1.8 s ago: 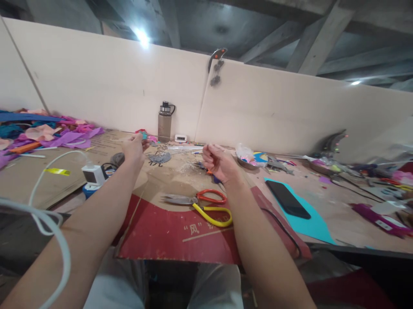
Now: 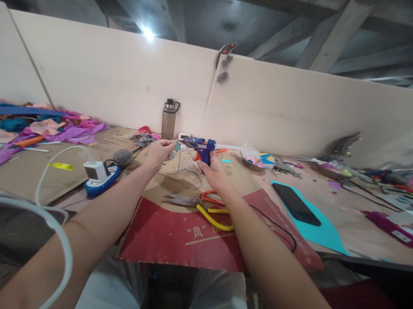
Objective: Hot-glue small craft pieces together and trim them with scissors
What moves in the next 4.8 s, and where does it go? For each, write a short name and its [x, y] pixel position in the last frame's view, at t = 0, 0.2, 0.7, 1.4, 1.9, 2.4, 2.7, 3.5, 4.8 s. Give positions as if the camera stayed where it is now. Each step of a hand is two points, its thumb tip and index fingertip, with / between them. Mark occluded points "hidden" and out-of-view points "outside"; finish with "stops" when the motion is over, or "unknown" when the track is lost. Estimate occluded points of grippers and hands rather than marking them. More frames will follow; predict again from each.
small teal craft piece with gray yarn: [177, 147] [178, 148] [179, 147] [179, 148] [178, 147] [180, 147] [185, 149] [194, 158] [196, 165]
blue hot glue gun: [203, 149] [202, 149] [202, 149] [202, 150] [204, 149] [220, 164] [228, 172] stops
left hand: [178, 144]/[175, 147] [178, 145]/[175, 148] [179, 146]/[177, 148] [180, 145]/[178, 148] [179, 145]/[175, 147] [180, 145]/[178, 146] [185, 148]/[183, 148] [194, 157]/[193, 158] [196, 163]/[195, 164]

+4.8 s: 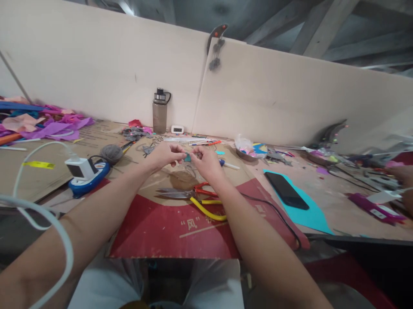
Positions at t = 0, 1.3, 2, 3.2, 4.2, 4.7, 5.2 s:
small teal craft piece with gray yarn: [188, 158] [173, 139] [173, 141] [172, 141] [180, 144] [183, 148] [185, 151]
blue hot glue gun: [221, 163] [218, 152] [199, 142] [196, 143] [221, 164] stops
left hand: [188, 156]/[186, 157] [174, 139]/[171, 140] [173, 140]/[170, 142] [173, 140]/[170, 143] [179, 145]/[178, 146] [183, 148]/[182, 148] [185, 150]/[184, 151]
right hand: [192, 153]/[192, 156] [213, 159]/[210, 158] [195, 155]/[193, 150] [193, 156]/[191, 146] [193, 151]/[199, 145] [189, 150]/[190, 148] [190, 146]/[192, 149]

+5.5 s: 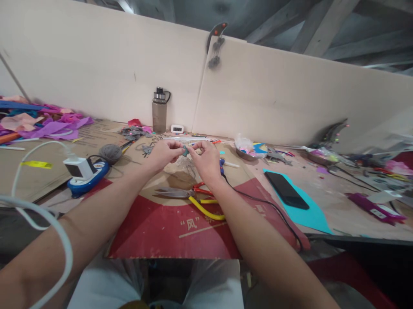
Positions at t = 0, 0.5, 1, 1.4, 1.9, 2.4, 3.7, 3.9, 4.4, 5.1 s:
left hand: [186, 151]/[184, 153] [187, 151]/[185, 152] [182, 150]/[181, 153] [188, 155]/[187, 154] [185, 162]/[188, 161] [186, 152]/[182, 151] [186, 149]/[184, 145] [185, 148]/[182, 145] [189, 153]/[184, 149] [194, 155]/[194, 155]
right hand: [190, 146]/[193, 149] [189, 147]/[189, 149] [188, 149]/[187, 150] [194, 152]/[193, 154] [190, 157]/[187, 157] [191, 154]/[190, 155] [193, 150]/[193, 155] [193, 153]/[193, 150] [197, 148]/[195, 154] [196, 146]/[194, 159]

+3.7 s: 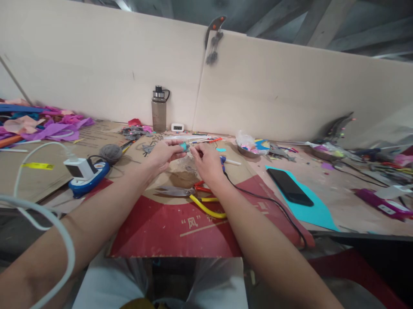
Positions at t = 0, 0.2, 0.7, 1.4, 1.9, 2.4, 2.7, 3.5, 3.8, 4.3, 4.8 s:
small teal craft piece with gray yarn: [185, 147] [182, 145] [187, 148] [191, 150] [192, 150] [191, 152] [190, 150] [190, 151] [191, 152] [190, 148] [190, 154]
left hand: [186, 148]/[184, 143] [185, 146]/[182, 143] [189, 151]/[184, 147] [194, 153]/[194, 153] [195, 154]/[196, 157] [192, 155]/[196, 157] [191, 153]/[193, 156] [191, 152]/[190, 156] [190, 153]/[190, 156] [190, 148]/[186, 153] [192, 150]/[192, 151]

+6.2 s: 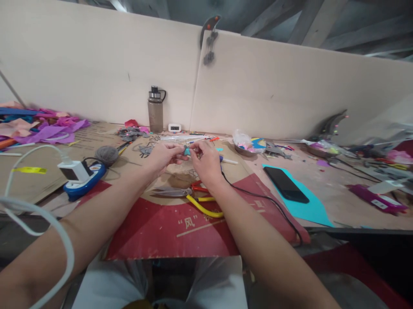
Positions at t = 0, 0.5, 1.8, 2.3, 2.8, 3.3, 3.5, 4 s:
small teal craft piece with gray yarn: [187, 151] [188, 152] [185, 152] [186, 150] [165, 136] [126, 120] [158, 132] [167, 137]
blue hot glue gun: [221, 159] [221, 159] [221, 159] [221, 159] [221, 159] [221, 159] [213, 156] [209, 141]
left hand: [187, 149]/[186, 151] [188, 150]/[187, 150] [186, 147]/[184, 150] [185, 145]/[186, 148] [162, 133]/[163, 135] [124, 121]/[125, 120] [154, 130]/[155, 131] [166, 137]/[164, 137]
right hand: [193, 150]/[190, 150] [191, 150]/[188, 149] [190, 151]/[186, 150] [192, 150]/[188, 148] [187, 152]/[182, 152] [192, 158]/[188, 166] [211, 159]/[216, 161] [215, 154]/[217, 151]

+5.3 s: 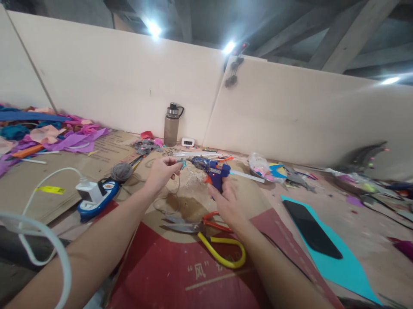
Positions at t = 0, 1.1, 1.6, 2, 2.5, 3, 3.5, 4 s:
blue hot glue gun: hidden [208, 177] [210, 175] [212, 175] [210, 176] [213, 175] [230, 174] hidden

